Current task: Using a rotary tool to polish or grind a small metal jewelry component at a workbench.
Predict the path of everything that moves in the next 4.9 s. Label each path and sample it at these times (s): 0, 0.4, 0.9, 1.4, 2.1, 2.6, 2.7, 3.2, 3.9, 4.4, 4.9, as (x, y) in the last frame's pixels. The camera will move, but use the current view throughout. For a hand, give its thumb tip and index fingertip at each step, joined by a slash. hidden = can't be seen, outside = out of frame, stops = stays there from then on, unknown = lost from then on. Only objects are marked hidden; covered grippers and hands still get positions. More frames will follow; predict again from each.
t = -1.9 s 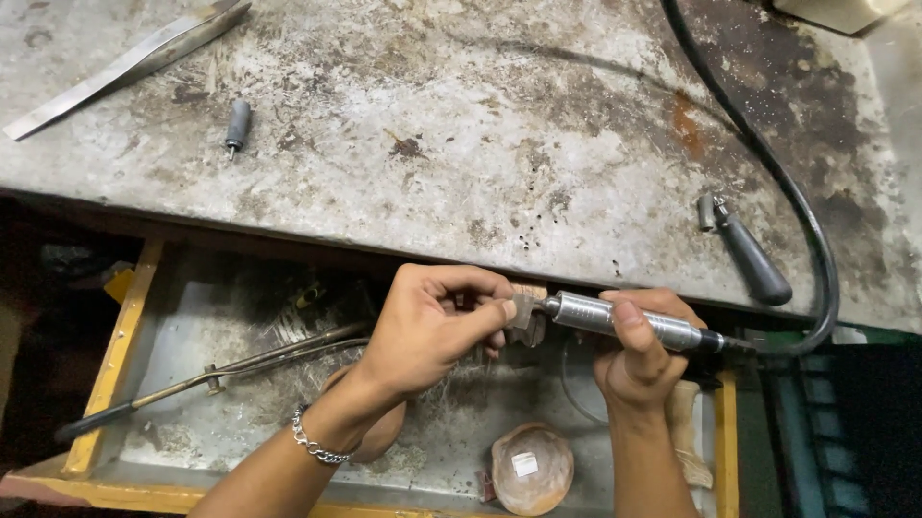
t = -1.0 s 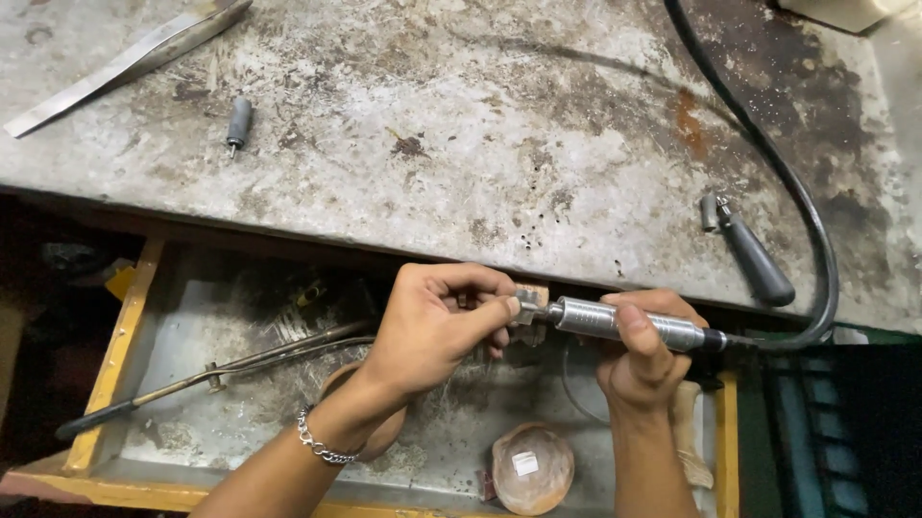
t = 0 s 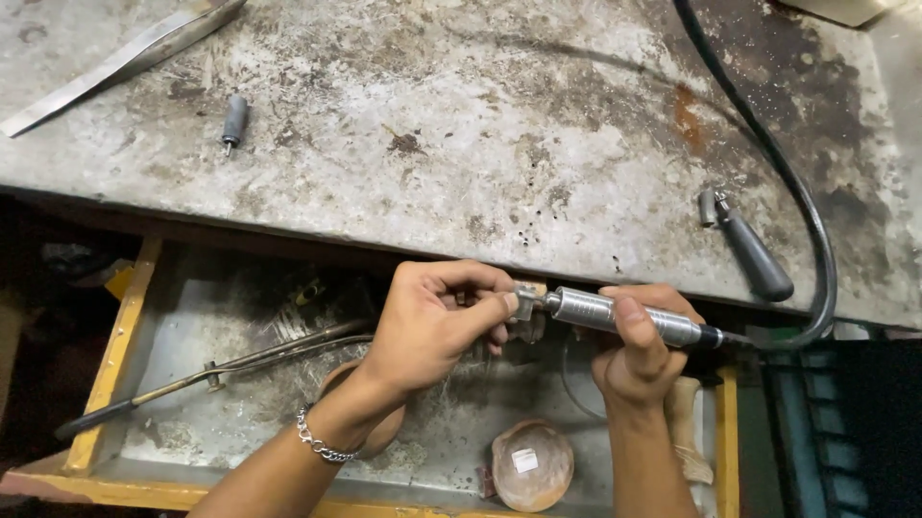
small square metal piece: (523, 304) (522, 305) (523, 299) (522, 298) (509, 304) (502, 303) (502, 304) (511, 312) stops
left hand: (519, 299)/(522, 297) (518, 301)/(521, 296) (515, 299)/(519, 292) (515, 299)/(517, 293) (501, 300)/(503, 301) (497, 302)/(499, 304) (496, 300)/(498, 304) (505, 309)/(509, 313) (501, 309)/(503, 317) (506, 308)/(509, 311) (508, 307)/(511, 310)
right hand: (622, 304)/(617, 296) (624, 287)/(607, 300) (622, 311)/(609, 303) (621, 307)/(608, 301) (654, 334)/(627, 306) (619, 327)/(619, 289) (611, 323)/(607, 298) (638, 312)/(621, 299) (639, 311)/(622, 300) (634, 308)/(617, 300) (633, 305)/(620, 297)

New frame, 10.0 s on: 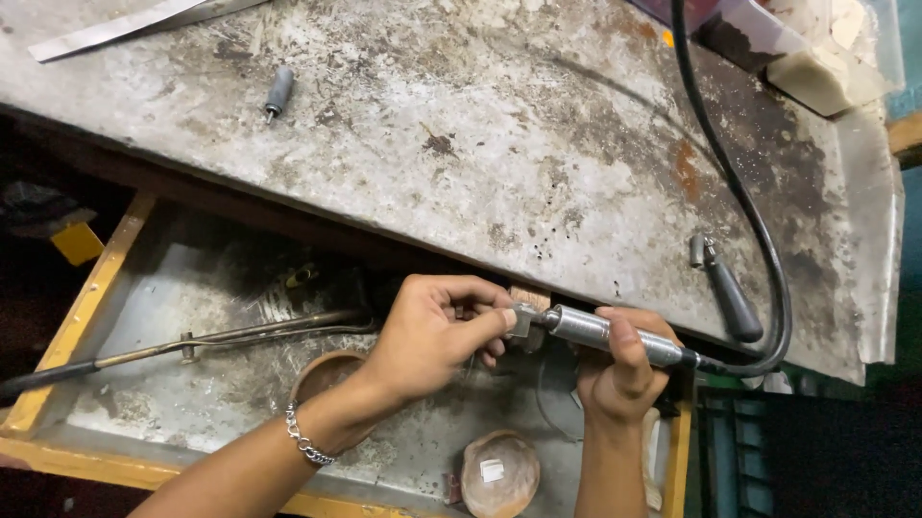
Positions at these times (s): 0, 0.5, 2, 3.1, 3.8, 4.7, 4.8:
silver rotary tool handpiece: (618, 338) (618, 346) (620, 347) (618, 345) (616, 339) (669, 354) (676, 363)
small square metal piece: (521, 319) (524, 317) (524, 318) (522, 318) (520, 319) (524, 332) (530, 338)
left hand: (512, 316)/(517, 311) (511, 317)/(517, 312) (511, 317)/(517, 311) (510, 318)/(516, 313) (509, 316)/(516, 311) (521, 326)/(522, 332) (528, 333)/(526, 336)
right hand: (615, 323)/(608, 317) (612, 335)/(603, 326) (607, 323)/(591, 332) (613, 332)/(602, 323) (613, 329)/(604, 326) (725, 387)/(674, 327) (728, 391)/(698, 337)

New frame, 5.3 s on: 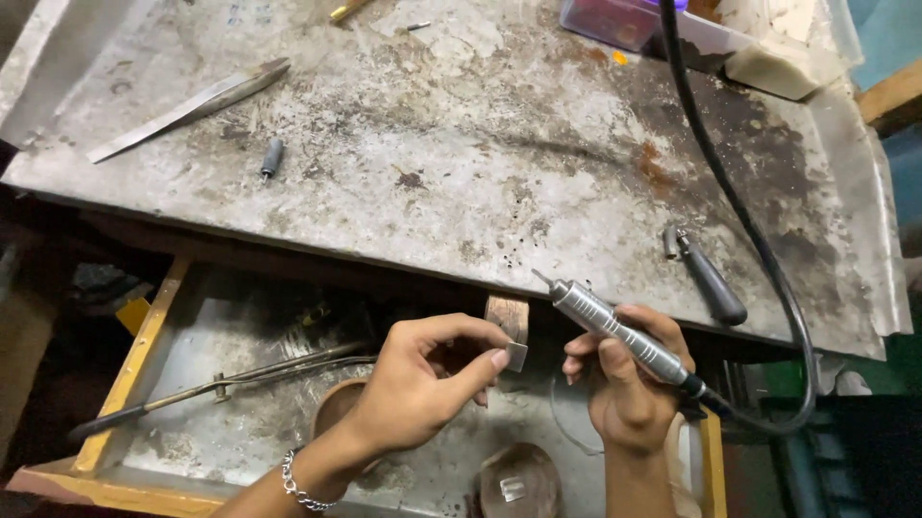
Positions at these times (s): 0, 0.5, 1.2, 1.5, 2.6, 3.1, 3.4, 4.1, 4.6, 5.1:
silver rotary tool handpiece: (622, 337) (626, 331) (578, 365) (571, 361) (578, 350) (599, 353) (631, 341) (619, 337) (615, 338) (611, 339)
small square metal piece: (514, 355) (504, 340) (517, 388) (514, 364) (522, 365) (507, 355) (497, 339) (505, 334) stops
left hand: (507, 352)/(509, 351) (499, 342)/(499, 334) (510, 383)/(504, 373) (510, 376)/(511, 356) (514, 379)/(512, 367) (506, 357)/(511, 346) (493, 336)/(496, 337) (504, 331)/(505, 335) (499, 335)/(507, 338) (497, 337)/(507, 338)
right hand: (608, 343)/(621, 312) (640, 353)/(641, 304) (535, 393)/(572, 375) (537, 376)/(563, 364) (541, 360)/(564, 346) (580, 357)/(602, 312) (640, 333)/(617, 326) (622, 324)/(599, 324) (617, 323)/(599, 322) (613, 326)/(595, 321)

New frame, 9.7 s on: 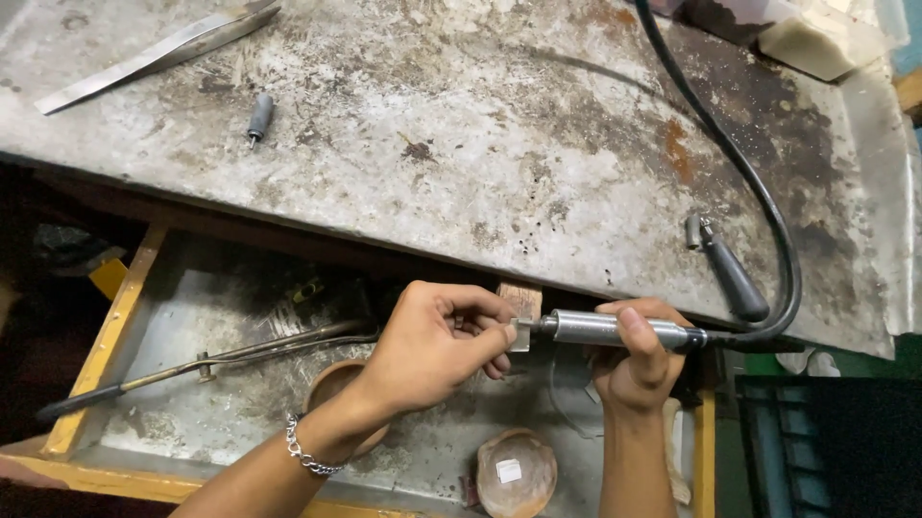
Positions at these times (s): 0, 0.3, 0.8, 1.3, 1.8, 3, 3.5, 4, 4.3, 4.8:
silver rotary tool handpiece: (621, 331) (620, 332) (637, 336) (624, 339) (639, 344) (648, 315) (587, 343) (589, 342) (594, 338) (638, 341)
left hand: (512, 338)/(521, 329) (509, 335)/(521, 327) (510, 333)/(519, 324) (511, 330)/(520, 324) (510, 331)/(523, 317) (512, 339)/(528, 317) (517, 350)/(523, 335) (520, 340)/(526, 334) (528, 338)/(528, 339) (529, 321)/(532, 322)
right hand: (623, 317)/(615, 322) (622, 319)/(615, 320) (648, 321)/(629, 326) (622, 324)/(614, 326) (636, 325)/(623, 330) (672, 341)/(674, 299) (538, 369)/(580, 344) (546, 346)/(580, 340) (574, 343)/(586, 330) (645, 331)/(624, 319)

